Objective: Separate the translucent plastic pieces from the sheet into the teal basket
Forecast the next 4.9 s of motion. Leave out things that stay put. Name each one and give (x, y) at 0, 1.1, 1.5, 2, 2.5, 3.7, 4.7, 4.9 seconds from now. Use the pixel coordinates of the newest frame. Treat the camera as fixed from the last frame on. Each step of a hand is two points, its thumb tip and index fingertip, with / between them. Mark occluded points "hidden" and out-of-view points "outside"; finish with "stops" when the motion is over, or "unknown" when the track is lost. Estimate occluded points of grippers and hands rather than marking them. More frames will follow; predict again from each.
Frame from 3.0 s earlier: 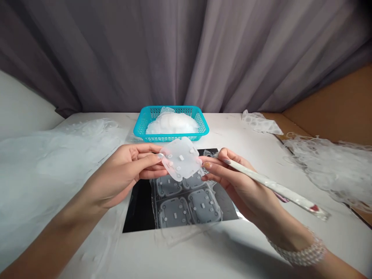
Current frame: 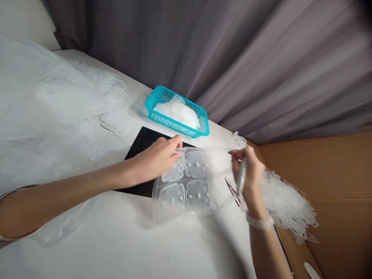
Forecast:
white-handled craft knife: (241, 178) (199, 171) (199, 185) (180, 188) (250, 174) (186, 157) (222, 142) (224, 141)
translucent molded plastic sheet: (186, 181) (173, 175) (173, 175) (171, 175) (177, 172) (179, 178) (181, 175) (181, 175)
translucent plastic piece: (198, 164) (174, 155) (174, 155) (176, 153) (215, 156) (175, 167) (186, 151) (188, 150)
translucent plastic piece: (199, 195) (190, 181) stops
translucent plastic piece: (174, 168) hidden hidden hidden (166, 166) stops
left hand: (177, 155)/(178, 155) (164, 181)/(171, 167) (164, 181)/(171, 165) (162, 182)/(169, 165) (161, 180)/(172, 168) (181, 164)/(181, 171) (181, 143)/(189, 143) (181, 145)/(187, 146)
right hand: (233, 154)/(237, 163) (175, 161)/(175, 164) (177, 167)/(175, 171) (173, 166)/(169, 160) (226, 160)/(225, 156) (185, 158)/(185, 167) (196, 145)/(194, 151) (197, 143)/(197, 150)

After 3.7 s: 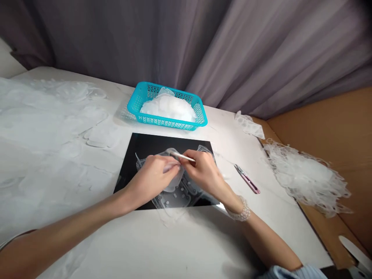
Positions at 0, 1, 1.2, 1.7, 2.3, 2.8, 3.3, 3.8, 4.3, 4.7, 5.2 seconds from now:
white-handled craft knife: (184, 157) (220, 133) (221, 131) (224, 130) (227, 130) (231, 130) (230, 130) (227, 130) (223, 131) (231, 123) (208, 111)
translucent molded plastic sheet: (179, 184) (181, 180) (181, 180) (181, 180) (181, 180) (181, 180) (181, 180) (181, 180) (181, 180) (181, 180) (180, 174)
translucent plastic piece: (173, 172) (179, 153) (182, 152) (184, 152) (185, 150) (185, 150) (186, 145) (182, 144) (180, 144) (189, 133) hidden
left hand: (179, 167)/(181, 175) (172, 145)/(182, 142) (172, 147)/(181, 146) (173, 147)/(181, 149) (172, 147)/(179, 149) (169, 149)/(174, 150) (168, 144)/(173, 142) (169, 142)/(170, 130) (169, 141)/(170, 127) (165, 135)/(167, 125) (158, 153)/(160, 146)
right hand: (183, 158)/(185, 168) (189, 144)/(190, 149) (191, 141)/(194, 147) (193, 140)/(193, 146) (195, 139)/(195, 146) (198, 140)/(196, 146) (202, 137)/(199, 143) (195, 141)/(191, 145) (194, 145)/(204, 144) (201, 132)/(209, 129) (201, 116)/(197, 112)

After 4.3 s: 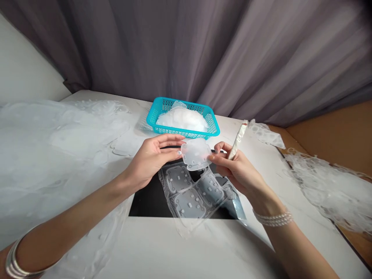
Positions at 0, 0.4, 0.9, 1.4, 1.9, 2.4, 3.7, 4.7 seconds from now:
white-handled craft knife: (238, 142) (245, 134) (221, 121) (229, 168) (230, 175) (236, 195) (215, 238) (297, 197)
translucent molded plastic sheet: (195, 188) (195, 188) (195, 184) (190, 182) (186, 179) (186, 179) (186, 178) (190, 183)
translucent plastic piece: (196, 154) (203, 143) hidden hidden hidden hidden hidden hidden
translucent plastic piece: (209, 190) (209, 190) (209, 190) (204, 185) (200, 181) (200, 181) (199, 179) (241, 186)
translucent plastic piece: (189, 205) (189, 205) (189, 205) (184, 202) (181, 206) stops
translucent plastic piece: (178, 179) (178, 179) (178, 179) (169, 175) (166, 174) stops
left hand: (186, 151)/(186, 138) (182, 145)/(183, 136) (173, 161)/(174, 155) (162, 160)/(160, 165) (180, 206)/(194, 192) (180, 209)/(193, 197) (178, 214)/(191, 201) (201, 198)/(204, 195)
right hand: (209, 155)/(219, 155) (215, 142)/(223, 139) (214, 126)/(209, 122) (229, 168)/(232, 170) (233, 169)/(224, 176) (207, 185)/(201, 186) (197, 200)/(186, 190) (279, 181)/(272, 176)

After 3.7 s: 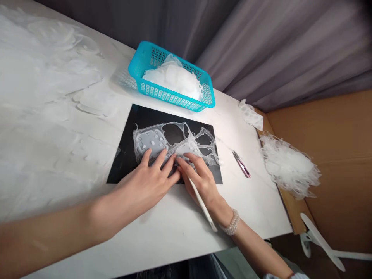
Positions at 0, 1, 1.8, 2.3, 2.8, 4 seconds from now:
white-handled craft knife: (199, 199) (280, 166) (264, 155) (287, 157) (288, 158) (291, 152)
translucent molded plastic sheet: (173, 147) (181, 151) (184, 163) stops
translucent plastic piece: (187, 150) (227, 157) (197, 150) (194, 142) stops
left hand: (163, 180)/(176, 169) (193, 165)/(194, 164) (186, 148)/(188, 151) (187, 144)/(184, 120) (188, 145)/(188, 126) (187, 141)/(188, 129)
right hand: (184, 168)/(175, 158) (269, 153)/(262, 148) (245, 145)/(235, 152) (244, 152)/(235, 168) (244, 152)/(236, 169) (246, 144)/(230, 157)

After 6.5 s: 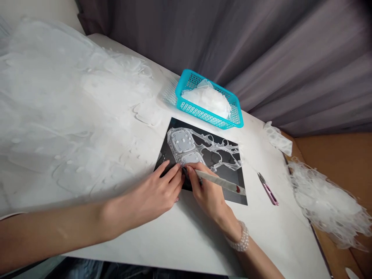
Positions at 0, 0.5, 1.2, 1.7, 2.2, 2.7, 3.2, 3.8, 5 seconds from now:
white-handled craft knife: (215, 180) (206, 207) (219, 171) (289, 173) (301, 208) (242, 206) (236, 183) (270, 222) (271, 205)
translucent molded plastic sheet: (198, 151) (199, 151) (203, 149) (210, 155) (213, 152) (213, 152) (211, 157) (221, 153) (221, 153)
translucent plastic piece: (192, 160) (192, 160) (196, 157) (240, 161) (187, 177) (185, 176) (182, 164) (191, 176) (196, 166)
left hand: (173, 194)/(182, 178) (169, 195)/(177, 186) (177, 196)/(187, 177) (184, 190)/(196, 177) (201, 176)/(201, 180) (200, 177)/(197, 182) (199, 167)/(200, 166) (204, 168)/(208, 164) (189, 164)/(194, 146)
right hand: (189, 169)/(183, 170) (189, 180)/(181, 178) (212, 163)/(204, 156) (273, 161)/(267, 157) (241, 170)/(227, 176) (206, 172)/(227, 181) (221, 160)/(236, 172) (214, 175)/(240, 192) (225, 169)/(236, 184)

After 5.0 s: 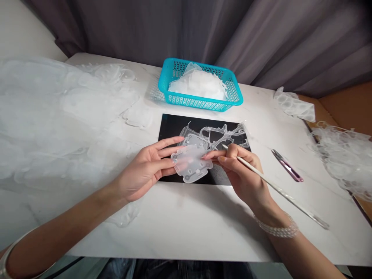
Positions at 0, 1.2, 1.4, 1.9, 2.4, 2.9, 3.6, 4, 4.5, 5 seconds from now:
white-handled craft knife: (274, 187) (230, 80) (219, 177) (248, 169) (219, 163) (222, 176) (215, 184) (298, 111) (275, 132) (274, 132)
translucent molded plastic sheet: (212, 139) (206, 148) (205, 142) (207, 152) (204, 145) (208, 146) (211, 142) (212, 154) (204, 164) (204, 164)
translucent plastic piece: (195, 145) (195, 145) (192, 145) (193, 146) (190, 144) (190, 144) (191, 141) (244, 113) (225, 140) (197, 144)
left hand: (180, 159)/(184, 138) (180, 164)/(191, 149) (183, 171)/(189, 155) (189, 178)/(190, 159) (188, 178)/(187, 159) (187, 178)/(188, 159) (189, 175)/(186, 158) (190, 177)/(190, 154) (185, 151)/(193, 153) (177, 147)/(190, 160)
right hand: (220, 156)/(234, 169) (221, 69)/(227, 85) (207, 155)/(209, 159) (213, 157)/(201, 154) (192, 158)/(185, 157) (198, 163)/(190, 162) (193, 164)/(183, 157) (264, 106)/(258, 107) (254, 120)/(241, 120) (235, 132)/(216, 133)

